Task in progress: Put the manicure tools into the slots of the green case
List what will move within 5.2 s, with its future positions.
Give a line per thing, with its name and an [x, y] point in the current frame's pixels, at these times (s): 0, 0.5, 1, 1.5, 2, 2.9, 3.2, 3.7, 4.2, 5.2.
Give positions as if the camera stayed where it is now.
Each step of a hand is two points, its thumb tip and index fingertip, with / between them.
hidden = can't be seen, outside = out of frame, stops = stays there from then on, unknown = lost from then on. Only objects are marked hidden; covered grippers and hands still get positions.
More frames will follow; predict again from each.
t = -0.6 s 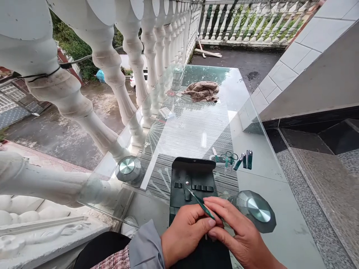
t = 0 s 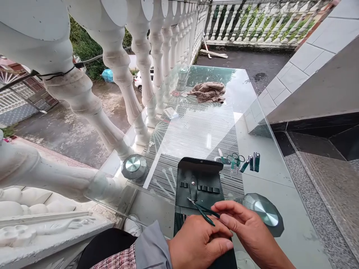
green cuticle nipper: [202, 210] [213, 202] [204, 206] [201, 210] [196, 177] [208, 199] [203, 200] [200, 196] [201, 194] [201, 189]
left hand: [230, 245]/[237, 249] [232, 237]/[218, 194] [219, 218]/[210, 200] [217, 222]/[212, 201] [189, 183]/[190, 176] [206, 229]/[210, 232] [204, 222]/[207, 224] [204, 210]/[203, 213] [210, 236]/[208, 231] [202, 204]/[197, 202]
right hand: [221, 212]/[214, 208] [227, 210]/[226, 207] [221, 218]/[213, 190] [214, 214]/[206, 184] [205, 182]/[203, 162] [217, 195]/[197, 179] [212, 203]/[190, 187] [209, 188]/[201, 185] [210, 182]/[205, 184] [274, 149]/[274, 147]

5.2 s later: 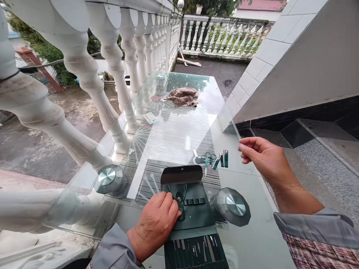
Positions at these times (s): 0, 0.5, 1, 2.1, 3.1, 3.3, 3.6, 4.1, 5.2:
green cuticle nipper: [178, 194] [178, 194] [178, 194] [177, 199] [202, 185] [195, 187] [198, 193] [199, 202] [201, 210]
large nail clipper: [226, 158] [226, 160] [235, 165] hidden [216, 196] [216, 196] [221, 201] [224, 204] [224, 199]
left hand: [179, 209]/[175, 208] [191, 225]/[184, 225] [215, 261]/[210, 236] [206, 261]/[205, 244] [211, 266]/[204, 231] [211, 265]/[204, 229] [209, 262]/[204, 229] [209, 259]/[203, 225] [203, 245]/[195, 213]
right hand: [235, 148]/[235, 146] [225, 152]/[226, 148] [231, 159]/[228, 155] [181, 187]/[191, 195] [197, 167]/[203, 170] [198, 169]/[205, 174] [202, 177]/[206, 180] [205, 182]/[213, 193] [219, 178]/[220, 182]

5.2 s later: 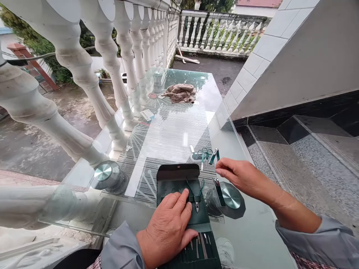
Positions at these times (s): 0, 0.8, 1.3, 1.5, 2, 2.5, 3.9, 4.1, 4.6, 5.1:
large nail clipper: [219, 192] [199, 185] [190, 185] [191, 185] [191, 187] [176, 187] [171, 222] stops
medium nail clipper: [218, 154] [218, 154] [218, 154] [218, 154] [218, 154] [218, 154] [218, 154] [218, 154] [218, 155] [228, 166]
left hand: [198, 236]/[191, 206] [183, 206]/[185, 199] [185, 214]/[182, 195] [186, 214]/[182, 195] [186, 216]/[182, 190] [173, 199]/[174, 206] [168, 193]/[173, 194] [175, 197]/[176, 201] [177, 201]/[175, 199] [173, 200]/[177, 195]
right hand: [215, 172]/[216, 176] [198, 177]/[196, 172] [189, 176]/[190, 175] [190, 176]/[192, 175] [190, 177]/[193, 176] [175, 177]/[179, 174] [189, 173]/[185, 175] [220, 149]/[218, 145] [218, 154]/[216, 149] [224, 160]/[220, 157]

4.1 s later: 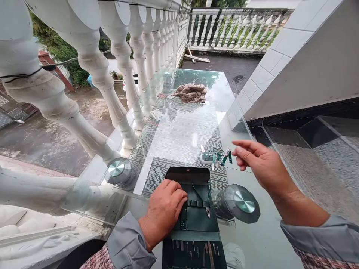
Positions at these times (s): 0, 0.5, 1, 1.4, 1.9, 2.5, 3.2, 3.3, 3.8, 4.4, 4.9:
medium nail clipper: [231, 157] [230, 155] [241, 167] [220, 179] [195, 186] [196, 191] [197, 205] stops
small slanted nail clipper: [224, 160] [224, 160] [224, 160] [224, 160] [224, 160] [224, 160] [224, 160] [224, 160] [225, 162] [194, 188] [192, 196]
left hand: [186, 195]/[186, 199] [187, 199]/[185, 198] [184, 198]/[187, 194] [188, 212]/[188, 197] [187, 208]/[186, 200] [189, 205]/[187, 201] [189, 205]/[187, 202] [189, 205]/[186, 201] stops
right hand: [234, 149]/[231, 145] [230, 155]/[228, 149] [237, 161]/[233, 158] [213, 177]/[210, 173] [190, 181]/[193, 178] [191, 185]/[194, 182] [196, 191]/[195, 198] [197, 187]/[195, 192] [223, 158]/[225, 157] [192, 182]/[192, 179] [188, 184]/[191, 185]

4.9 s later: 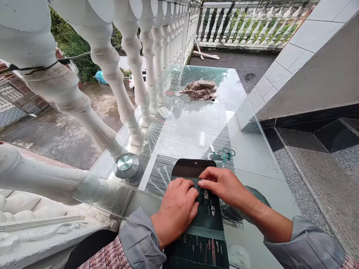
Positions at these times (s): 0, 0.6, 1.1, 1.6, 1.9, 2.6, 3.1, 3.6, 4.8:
small slanted nail clipper: [201, 194] [200, 202] stops
green manicure scissors: [224, 157] [224, 157] [224, 157] [227, 160] [242, 165] [213, 174] [200, 180] [194, 202] [194, 202]
green manicure scissors: [229, 153] [229, 153] [229, 153] [229, 153] [229, 153] [229, 153] [229, 153] [229, 153] [230, 164]
left hand: [195, 202]/[196, 199] [194, 203]/[197, 200] [191, 200]/[194, 201] [192, 204]/[197, 199] [191, 203]/[194, 193] [192, 203]/[193, 193] [188, 200]/[190, 195] [187, 198]/[189, 195] [187, 202]/[198, 185]
right hand: [197, 182]/[200, 183] [210, 175]/[204, 178] [234, 153]/[231, 149] [240, 158]/[238, 159] [249, 160]/[250, 164] [221, 166]/[214, 164] [204, 171]/[194, 172] [196, 178]/[189, 183] [232, 164]/[230, 164]

